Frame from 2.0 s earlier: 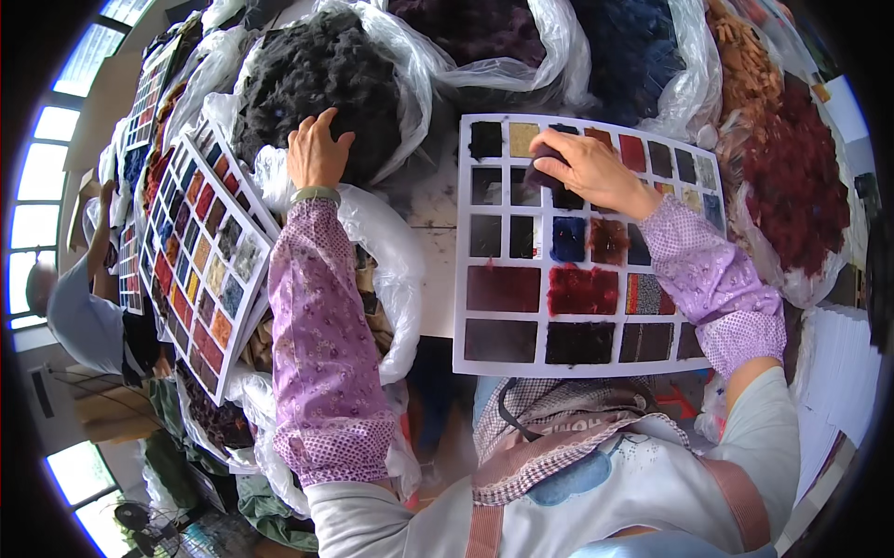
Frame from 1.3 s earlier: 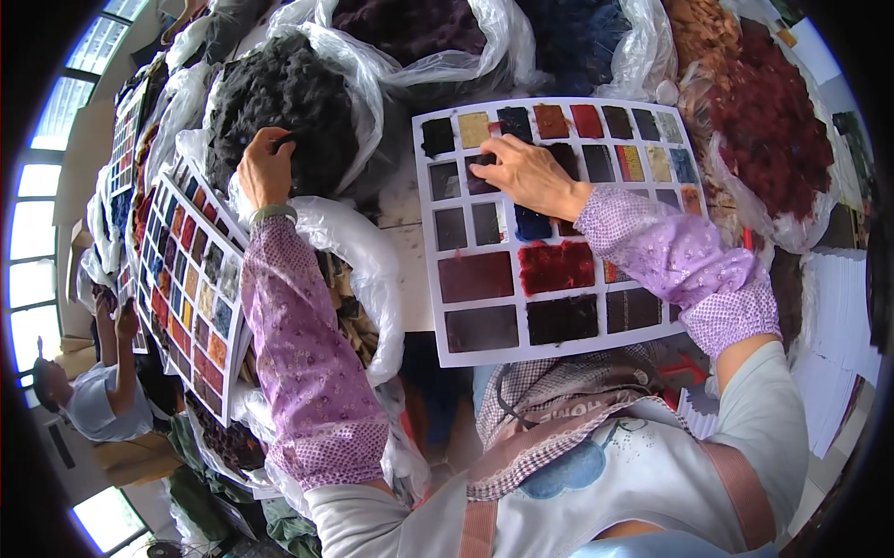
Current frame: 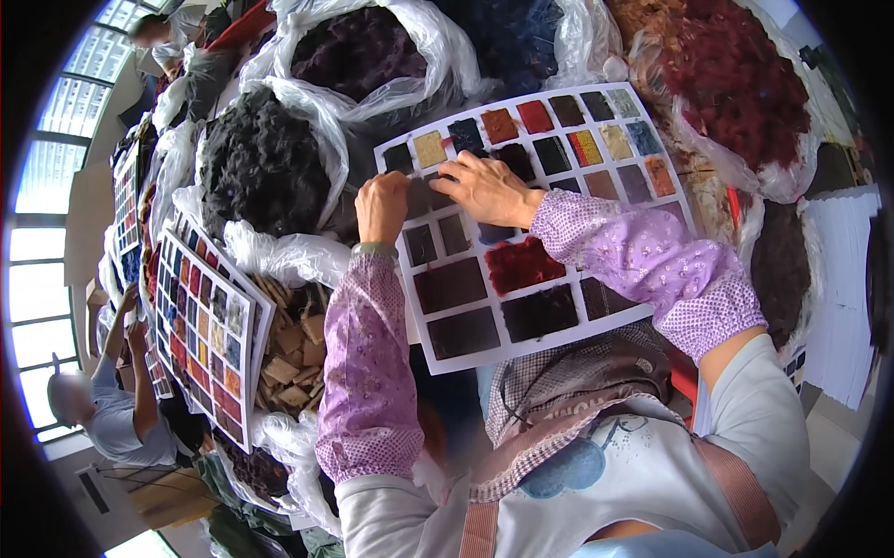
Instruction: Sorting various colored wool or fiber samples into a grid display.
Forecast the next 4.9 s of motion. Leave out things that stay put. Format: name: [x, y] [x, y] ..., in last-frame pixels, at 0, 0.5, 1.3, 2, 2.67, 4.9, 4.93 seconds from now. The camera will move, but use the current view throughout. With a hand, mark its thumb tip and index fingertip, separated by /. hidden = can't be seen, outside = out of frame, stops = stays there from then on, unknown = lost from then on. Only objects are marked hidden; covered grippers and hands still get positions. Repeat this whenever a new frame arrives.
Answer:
white swatch grid card: [203, 335] [203, 335] [203, 335] [203, 335] [203, 335] [496, 204] [498, 204]
navy blue fur swatch: hidden hidden hidden [413, 81] [419, 235] hidden hidden
orange fur swatch: hidden hidden hidden [662, 22] [452, 228] hidden hidden
left hand: [400, 189]/[405, 180] [413, 201]/[411, 195] [518, 104]/[510, 86] [408, 91]/[400, 68] [419, 239]/[408, 223] [416, 354]/[384, 348] [417, 355]/[383, 351]
right hand: [456, 193]/[436, 181] [451, 199]/[445, 190] outside [661, 11]/[661, 5] [456, 218]/[450, 207] [656, 208]/[646, 192] [663, 212]/[655, 196]

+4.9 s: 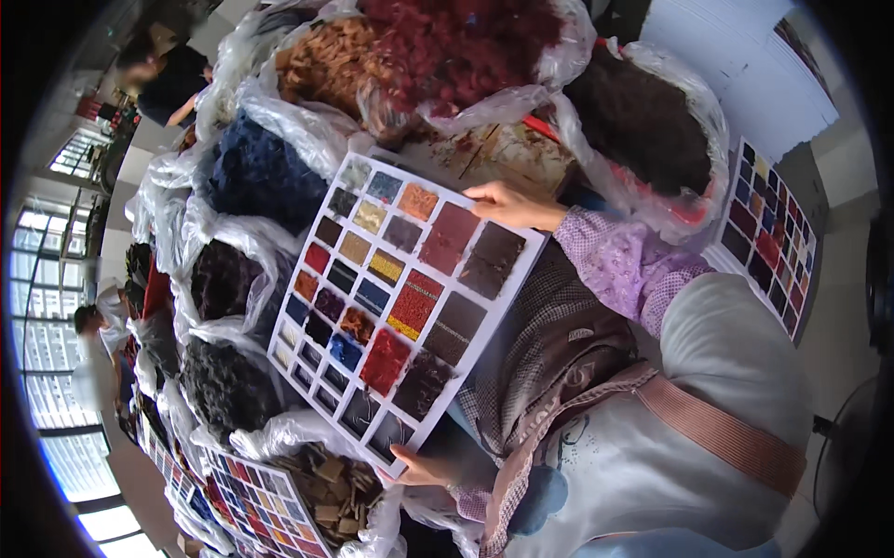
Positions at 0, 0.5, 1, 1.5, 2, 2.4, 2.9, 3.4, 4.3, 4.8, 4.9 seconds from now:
white swatch grid card: [388, 300] [398, 291] [408, 297] stops
large maroon fur swatch: hidden hidden hidden [410, 56] [297, 374] [352, 403] [345, 403] [361, 399] stops
large dark brown fur swatch: hidden hidden hidden hidden [480, 255] [400, 423] [399, 428] [401, 419] [394, 424] [396, 425] [401, 420]
left hand: [394, 447]/[378, 458] [308, 318]/[295, 310] [445, 86]/[429, 85] [423, 54]/[411, 41] [303, 397]/[298, 382] [367, 422]/[356, 417] [329, 411]/[317, 397] [335, 403]/[331, 389] [403, 437]/[369, 419] [461, 429]/[389, 411] [444, 421]/[368, 407]
right hand: [478, 207]/[468, 199] [662, 185]/[666, 144] [687, 136]/[687, 109] [694, 119]/[696, 106] [472, 216]/[467, 204] [417, 419]/[398, 412] [419, 431]/[399, 431] [365, 375]/[362, 370] [416, 429]/[406, 424] [417, 410]/[402, 403] [428, 383]/[395, 369]

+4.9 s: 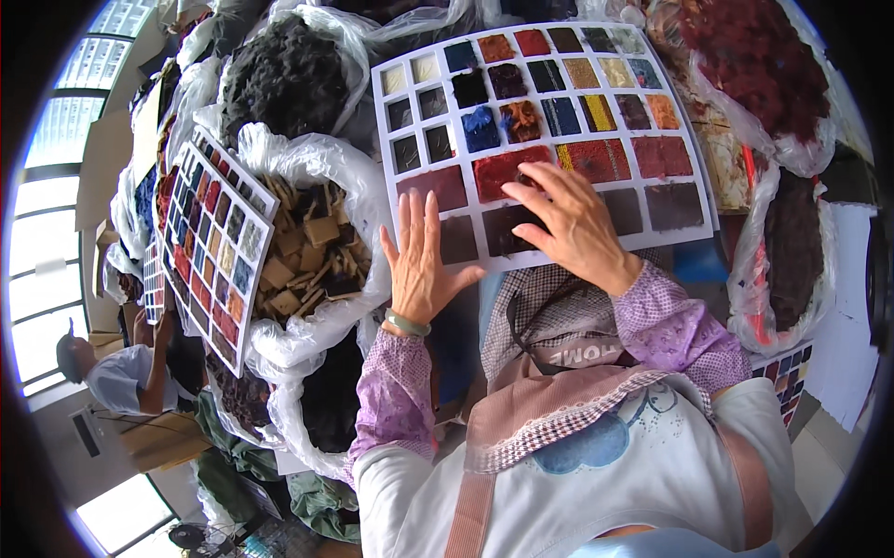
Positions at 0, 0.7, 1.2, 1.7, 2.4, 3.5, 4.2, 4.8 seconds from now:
tan fur swatch: hidden hidden hidden hidden hidden [360, 107] [473, 30] [433, 74]
left hand: [488, 276]/[440, 201] [399, 258]/[389, 230] [344, 270]/[329, 247] [330, 269]/[302, 249] [340, 368]/[334, 368] [355, 350]/[344, 356] [329, 435]/[312, 438] [342, 136]/[333, 125]
right hand: [525, 229]/[516, 189] [478, 61]/[468, 59] [420, 25]/[404, 16] [341, 140]/[329, 138] [330, 201]/[314, 205] [362, 95]/[339, 94] [475, 22]/[464, 10] [425, 60]/[420, 58]

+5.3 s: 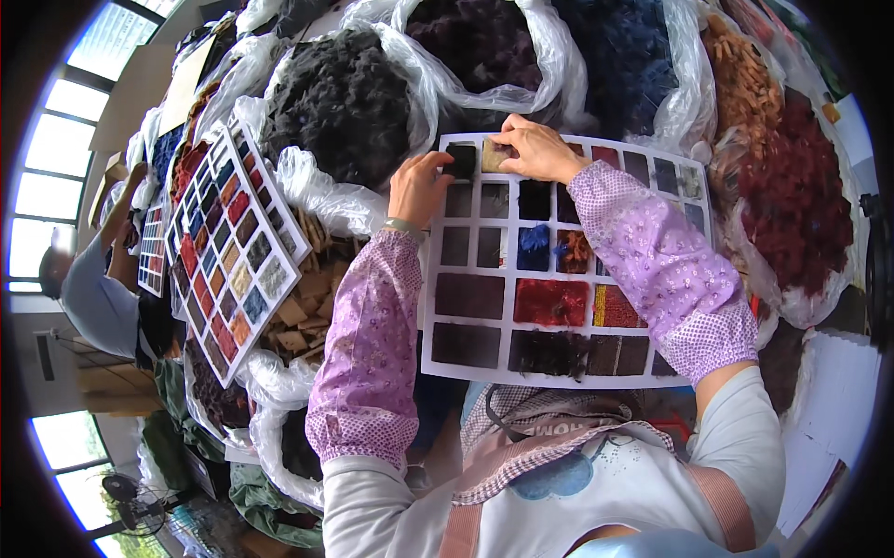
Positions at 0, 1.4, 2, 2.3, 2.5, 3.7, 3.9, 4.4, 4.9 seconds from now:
navy blue fur swatch: hidden hidden hidden hidden hidden [468, 167] [425, 216] [458, 195] [459, 199]
orange fur swatch: hidden hidden hidden hidden hidden [725, 151] [582, 219] [489, 201] [486, 207]
left hand: [447, 179]/[449, 162] [493, 197]/[492, 166] [562, 102]/[568, 97] [581, 63]/[585, 64] [571, 27]/[576, 20] [459, 148]/[459, 134] [424, 201]/[430, 188] [460, 175]/[467, 167] [464, 216]/[466, 183]
right hand: [502, 164]/[494, 144] [757, 428]/[762, 410] [740, 131]/[736, 130] [714, 96]/[709, 83] [714, 93]/[715, 89] [731, 161]/[730, 143] [606, 195]/[595, 190] [510, 184]/[508, 172] [498, 191]/[493, 185]

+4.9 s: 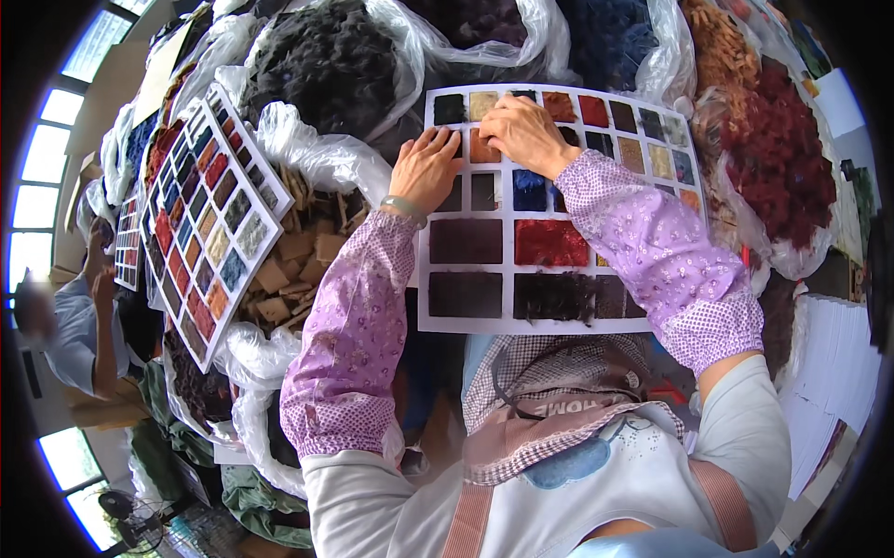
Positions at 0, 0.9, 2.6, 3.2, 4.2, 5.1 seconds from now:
navy blue fur swatch: [453, 145] [426, 153] [452, 144] stops
left hand: [456, 164]/[458, 131] [461, 120]/[459, 101] [405, 171]/[415, 152] [358, 276]/[354, 255] [352, 59]/[358, 46] [393, 64]/[396, 54]
right hand: [491, 137]/[487, 131] [766, 185]/[776, 181] [797, 218]/[801, 216] [566, 44]/[560, 41] [506, 28]/[514, 14] [535, 28]/[536, 19]

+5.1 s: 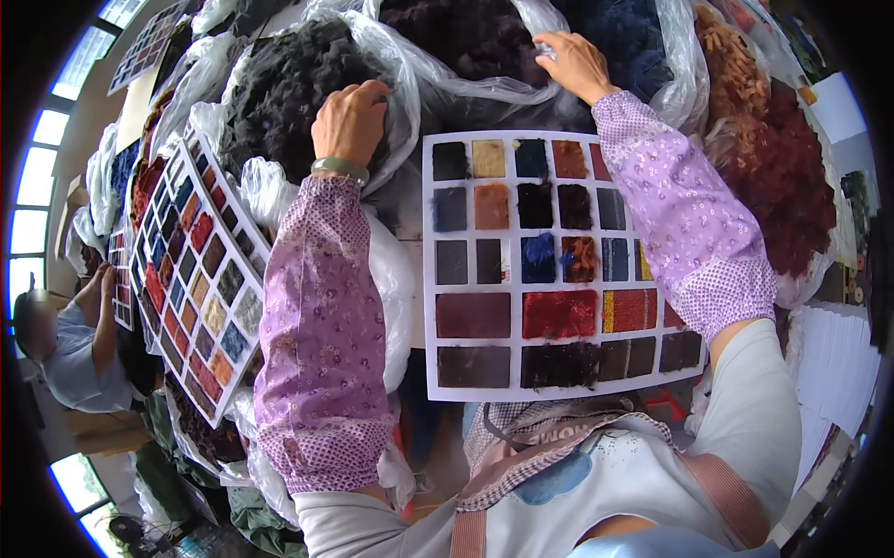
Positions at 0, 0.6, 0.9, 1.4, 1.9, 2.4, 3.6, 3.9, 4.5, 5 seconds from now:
navy blue fur swatch: [450, 209] [446, 210] [448, 252] [445, 259] [450, 262] [440, 258] [450, 261] stops
orange fur swatch: [490, 206] [483, 213] [498, 233] [486, 266] stops
dark gray fur swatch: hidden hidden hidden hidden hidden hidden [297, 107] [309, 114] [449, 201] [454, 206]
dark purple fur swatch: hidden hidden hidden hidden hidden hidden [548, 60] [567, 62] [503, 186] [523, 182]
left hand: [379, 111]/[382, 98] [432, 198]/[434, 192] [432, 226]/[432, 226] [430, 244]/[422, 240] [458, 270]/[458, 252] [457, 287]/[465, 273] [311, 112]/[301, 97] [320, 121]/[311, 101] [439, 232]/[457, 211] [457, 225]/[458, 203]
right hand: [534, 60]/[534, 48] [488, 189]/[488, 185] [506, 205]/[508, 203] [489, 248]/[485, 243] [513, 261]/[515, 254] [483, 219]/[475, 216] [539, 53]/[547, 40] [556, 57]/[562, 43] [490, 169]/[486, 154] [510, 160]/[502, 164]

